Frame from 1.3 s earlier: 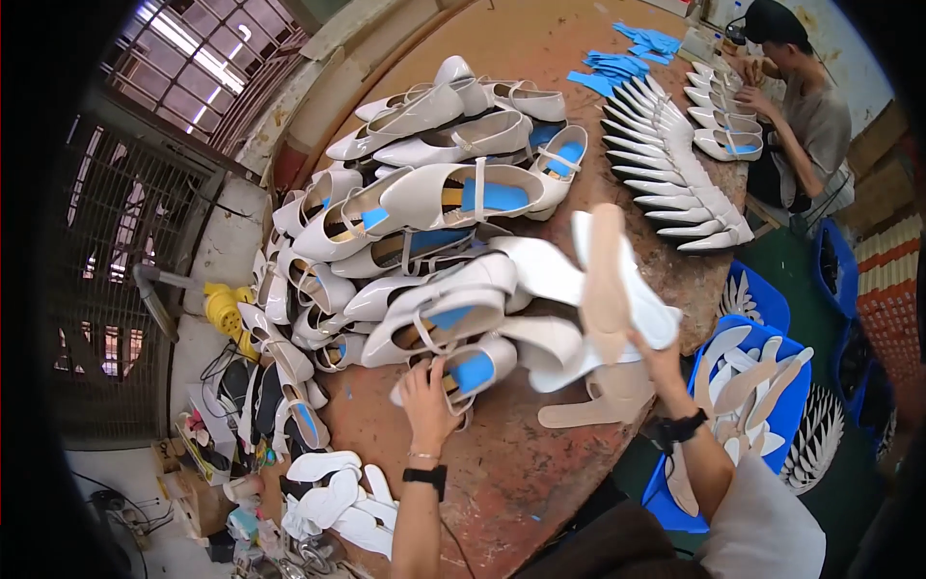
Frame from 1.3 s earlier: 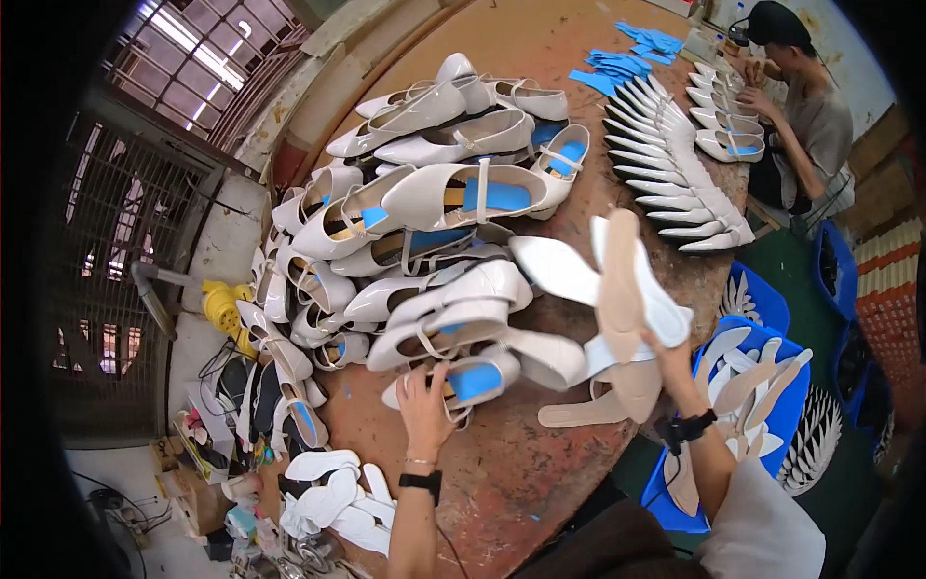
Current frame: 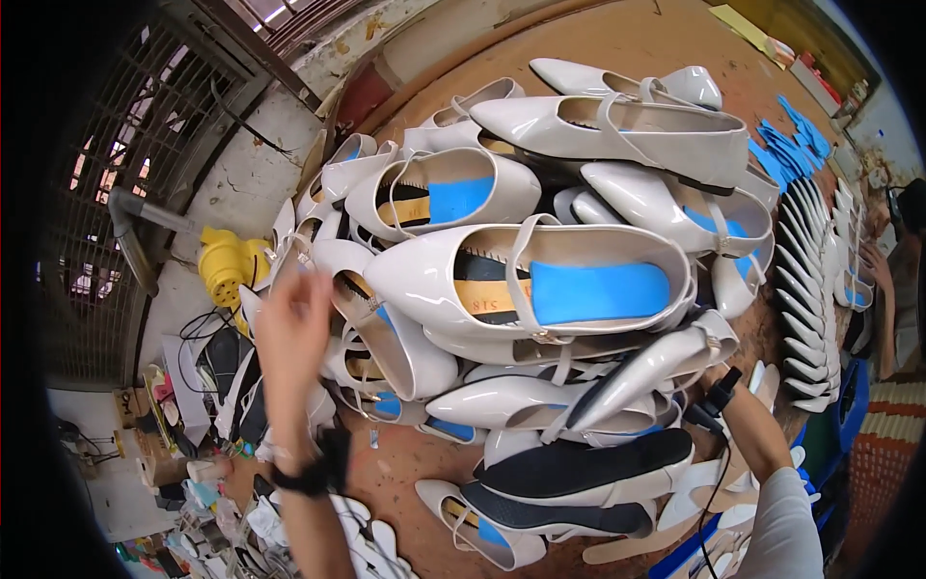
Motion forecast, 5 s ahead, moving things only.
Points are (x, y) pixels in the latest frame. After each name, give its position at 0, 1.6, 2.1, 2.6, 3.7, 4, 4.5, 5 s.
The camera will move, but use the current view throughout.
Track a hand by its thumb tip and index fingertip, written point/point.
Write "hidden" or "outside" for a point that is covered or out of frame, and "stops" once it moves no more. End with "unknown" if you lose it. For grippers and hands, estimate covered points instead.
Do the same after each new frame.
bunch of beige and white insoles: (716, 485) (738, 436) stops
pile of white strap shoes: (535, 275) (515, 272) (577, 237) (574, 239) (471, 356) (439, 376) (450, 376) (450, 376)
white strap shoe: hidden hidden hidden hidden hidden (571, 223) (567, 215) (590, 222)
white strap shoe: hidden hidden hidden hidden hidden (630, 261) (626, 267) (655, 276)
white strap shoe: hidden hidden hidden hidden hidden (717, 304) (717, 304) (735, 277)
left hand: (325, 277)/(326, 283) (293, 513)/(277, 497) (500, 140)/(477, 128) (509, 96)/(522, 126) (279, 506)/(270, 487) (251, 498)/(216, 461) (577, 334)/(557, 291) (586, 323)/(577, 288)
right hand: (668, 309)/(651, 309) outside (751, 156)/(728, 167) (715, 154)/(696, 174) (557, 530)/(549, 471) outside/(421, 545) (608, 337)/(624, 289) (678, 336)/(677, 316)

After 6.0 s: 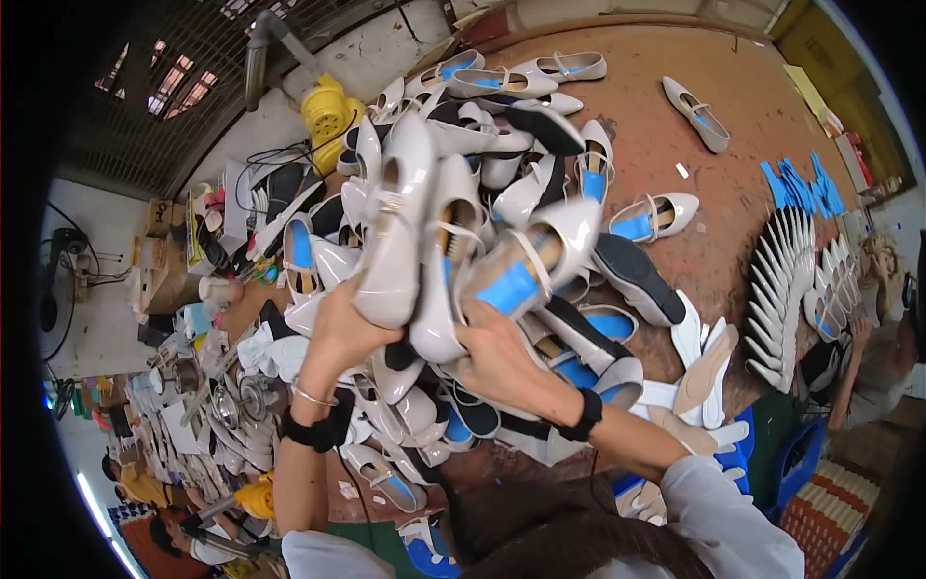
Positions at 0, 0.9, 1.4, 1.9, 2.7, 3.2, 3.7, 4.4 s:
white strap shoe: (385, 478) (385, 478) (385, 474) (386, 477) (372, 475) (400, 490) (388, 500) (394, 500)
beige and white insole: hidden hidden (592, 459) (603, 442) (586, 490) (416, 525) (392, 506) (391, 512)
white strap shoe: (395, 224) (251, 279) hidden hidden hidden hidden hidden hidden
left hand: (402, 330)/(389, 286) (244, 309)/(240, 296) (227, 327)/(241, 310) (336, 461)/(324, 443) (392, 511)/(381, 507) (384, 517)/(373, 508) (395, 526)/(337, 514) (370, 512)/(367, 500)
right hand: (470, 358)/(444, 337) (467, 499)/(460, 489) (420, 495)/(419, 477) (601, 445)/(605, 431) (586, 488)/(606, 476) (428, 521)/(419, 509) (392, 516)/(385, 512) (386, 517)/(373, 509)

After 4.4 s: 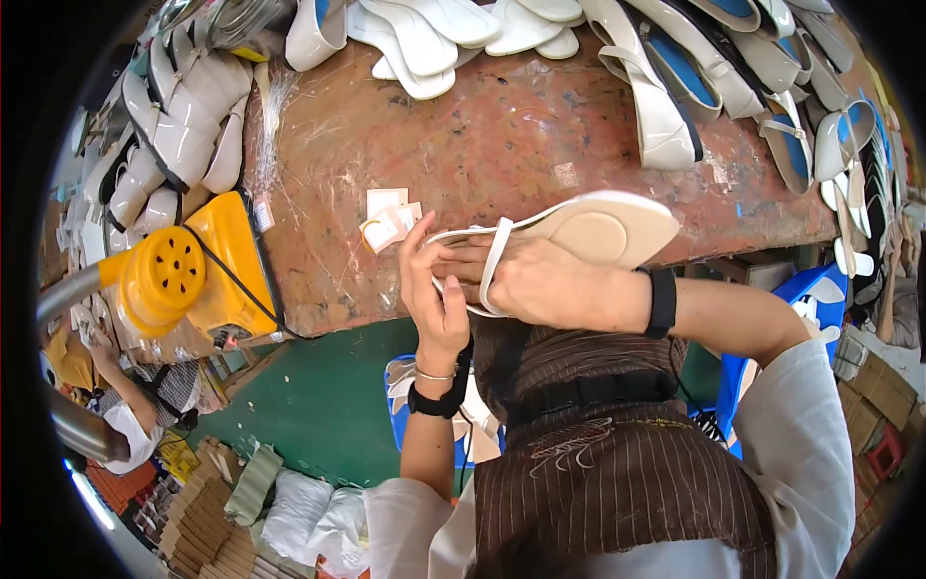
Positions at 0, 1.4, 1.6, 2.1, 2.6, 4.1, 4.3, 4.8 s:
white strap shoe: (506, 253) (549, 191) (542, 186) (504, 180) (337, 166) (336, 248) stops
beige and white insole: (564, 243) (559, 217) (546, 201) hidden hidden (334, 271) stops
beige and white insole: (847, 232) (847, 232) (847, 232) (847, 232) (847, 232) (878, 154) (845, 133) (861, 168)
beige and white insole: hidden hidden hidden hidden hidden hidden outside (826, 68)
beige and white insole: hidden hidden hidden hidden hidden (738, 221) (746, 224) (776, 166)
left hand: (453, 276)/(444, 245) (588, 317)/(573, 283) (589, 316)/(575, 289) (570, 311)/(557, 276) (456, 240)/(406, 217) (667, 286)/(622, 145) (790, 239)/(771, 155) (844, 128)/(817, 66)
right hand: (488, 297)/(451, 275) (552, 201)/(547, 176) (546, 224)/(550, 185) (493, 197)/(502, 176) (837, 257)/(835, 253) (866, 158)/(860, 129) (836, 144)/(830, 112) (843, 164)/(843, 144)

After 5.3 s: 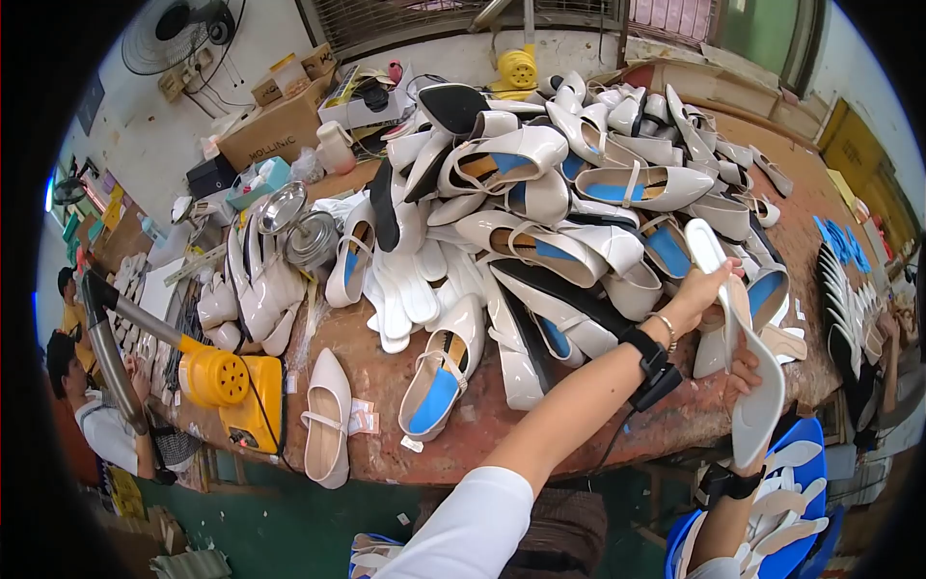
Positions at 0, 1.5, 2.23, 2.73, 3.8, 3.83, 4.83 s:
white strap shoe: hidden (524, 448) (479, 448) (470, 444) (546, 440) stops
beige and white insole: (735, 326) (657, 424) (510, 449) (503, 452) (538, 459) (540, 458) (545, 453)
beige and white insole: (741, 340) (603, 338) stops
left hand: (723, 258)/(733, 260) (461, 507)/(466, 502) (474, 507)/(393, 438) (468, 512)/(409, 437) (536, 522)/(544, 501) (536, 521)/(546, 498) (542, 520)/(549, 506)
right hand: (771, 364)/(752, 335) (672, 452)/(665, 426) (485, 477)/(475, 464) (472, 483)/(453, 469) (555, 457)/(558, 429) (548, 478)/(549, 450) (546, 439)/(554, 420)

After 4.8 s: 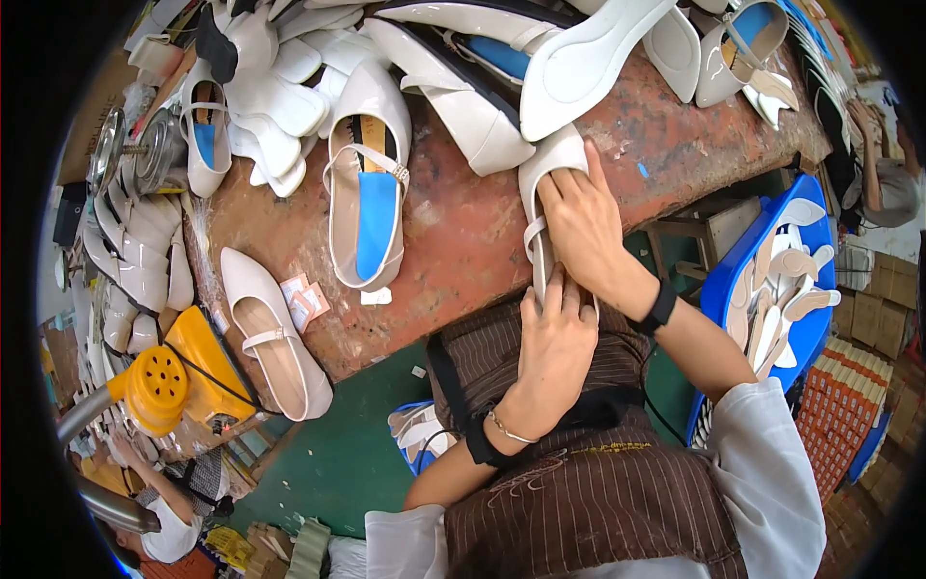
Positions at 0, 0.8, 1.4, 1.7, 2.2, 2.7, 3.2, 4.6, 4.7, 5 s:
white strap shoe: (554, 217) (557, 204) (532, 238) (278, 378) (247, 329) stops
white strap shoe: (368, 177) (368, 177) (368, 177) (368, 177) (368, 177) (393, 259) (458, 289) (467, 264) (482, 254) (552, 209)
beige and white insole: (557, 232) (563, 219) (536, 248) (408, 288) (249, 345) stops
beige and white insole: (590, 61) (590, 61) (590, 61) (590, 61) (592, 188) (719, 163) (542, 254) (489, 237) (501, 233) (569, 234)
left hand: (580, 325)/(580, 302) (580, 330)/(582, 308) (568, 335)/(564, 301) (365, 479)/(342, 457) (328, 374)/(271, 367) (362, 389)/(351, 391) (466, 358)/(355, 292) (452, 326)/(421, 295) (476, 328)/(440, 287) (571, 325)/(572, 283)
right hand: (543, 213)/(544, 183) (553, 209)/(554, 175) (541, 230)/(534, 211) (624, 129)/(650, 98) (616, 159)/(614, 134) (746, 171)/(685, 148) (505, 309)/(487, 294) (513, 281)/(499, 258) (528, 246)/(520, 218) (580, 224)/(578, 174)

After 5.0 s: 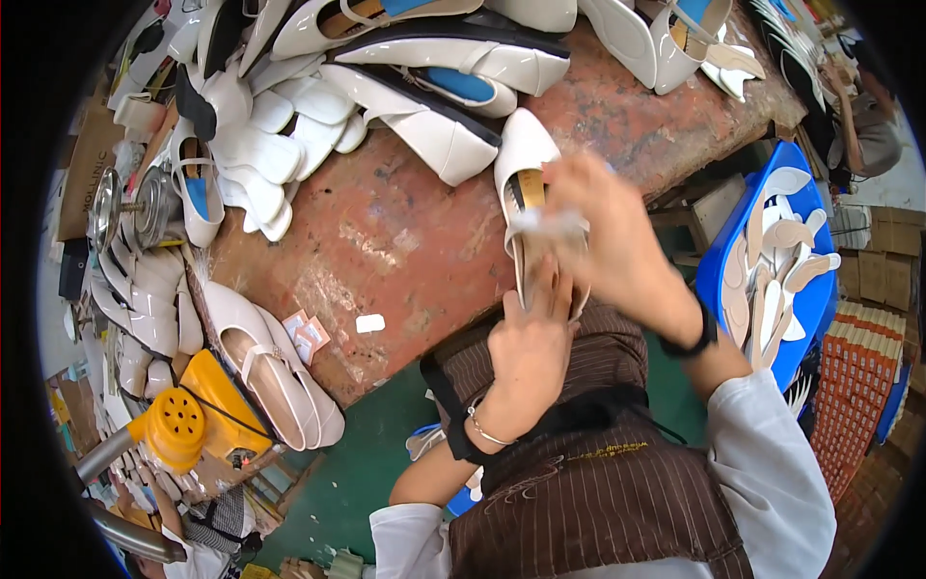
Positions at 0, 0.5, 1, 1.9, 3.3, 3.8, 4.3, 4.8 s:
white strap shoe: (535, 217) (547, 197) (549, 198) (231, 359) (245, 366) stops
white strap shoe: (197, 185) (197, 185) (197, 185) (197, 185) (202, 166) (197, 175) (471, 253) (449, 282)
beige and white insole: (543, 239) (551, 208) (560, 210) (242, 383) hidden (247, 385) stops
beige and white insole: (625, 39) (625, 39) (625, 39) (629, 35) (707, 184) (688, 193) (635, 183) (512, 250)
left hand: (568, 328)/(565, 287) (571, 327)/(564, 294) (574, 330)/(564, 300) (312, 416)/(300, 426) (246, 151)/(232, 142) (194, 201)/(190, 200) (432, 385)/(403, 367) (477, 339)/(343, 298)
right hand: (561, 228)/(552, 180) (558, 237)/(547, 193) (528, 220)/(536, 175) (628, 26)/(635, 21) (747, 157)/(701, 146) (732, 160)/(683, 143) (670, 218)/(648, 175) (492, 295)/(475, 284)

